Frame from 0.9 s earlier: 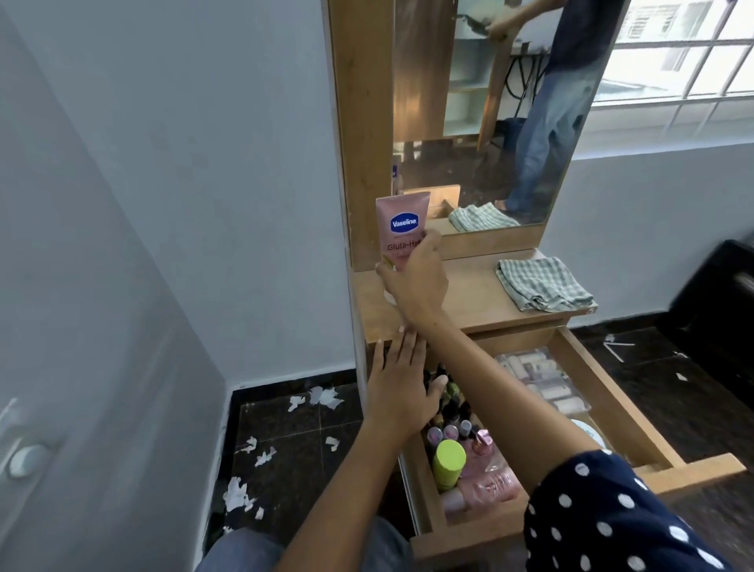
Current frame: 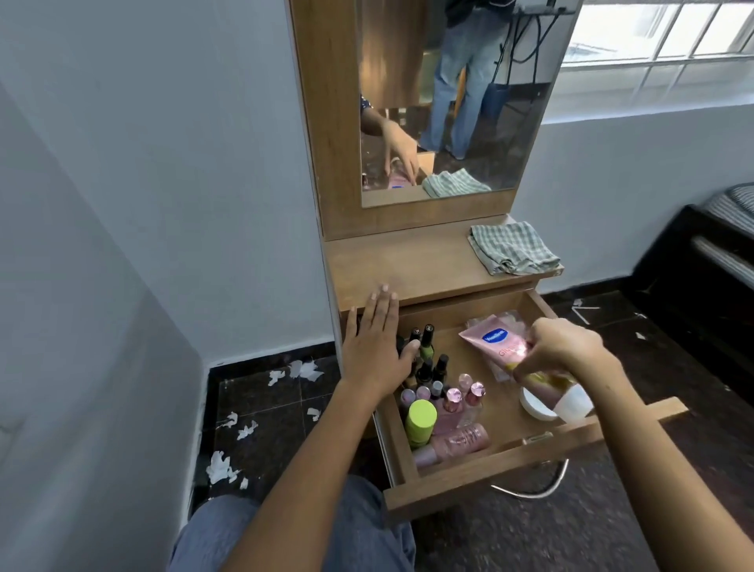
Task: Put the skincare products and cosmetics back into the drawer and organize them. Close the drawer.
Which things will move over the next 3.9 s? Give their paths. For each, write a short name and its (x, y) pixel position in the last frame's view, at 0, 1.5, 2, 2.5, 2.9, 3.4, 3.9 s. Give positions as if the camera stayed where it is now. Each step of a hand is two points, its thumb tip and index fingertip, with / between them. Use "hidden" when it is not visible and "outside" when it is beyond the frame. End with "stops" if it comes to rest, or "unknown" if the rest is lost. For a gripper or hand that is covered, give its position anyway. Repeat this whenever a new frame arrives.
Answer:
pink Vaseline lotion tube: (521, 360) (492, 383) (529, 522) (529, 522) (529, 522) hidden hidden
wooden drawer with metal handle: (501, 407) (501, 407) (501, 407) (491, 401) (478, 370) (455, 328) (441, 319)
left hand: (414, 332)/(391, 286) (416, 328)/(391, 287) (531, 556)/(511, 471) outside/(456, 489) (453, 509)/(435, 440) (418, 386)/(399, 340) (409, 362)/(393, 321)
right hand: (511, 377)/(528, 352) (500, 348)/(503, 346) (578, 422)/(554, 444) (503, 520)/(524, 466) (482, 467)/(497, 420) (437, 373)/(452, 338) (423, 344)/(438, 318)

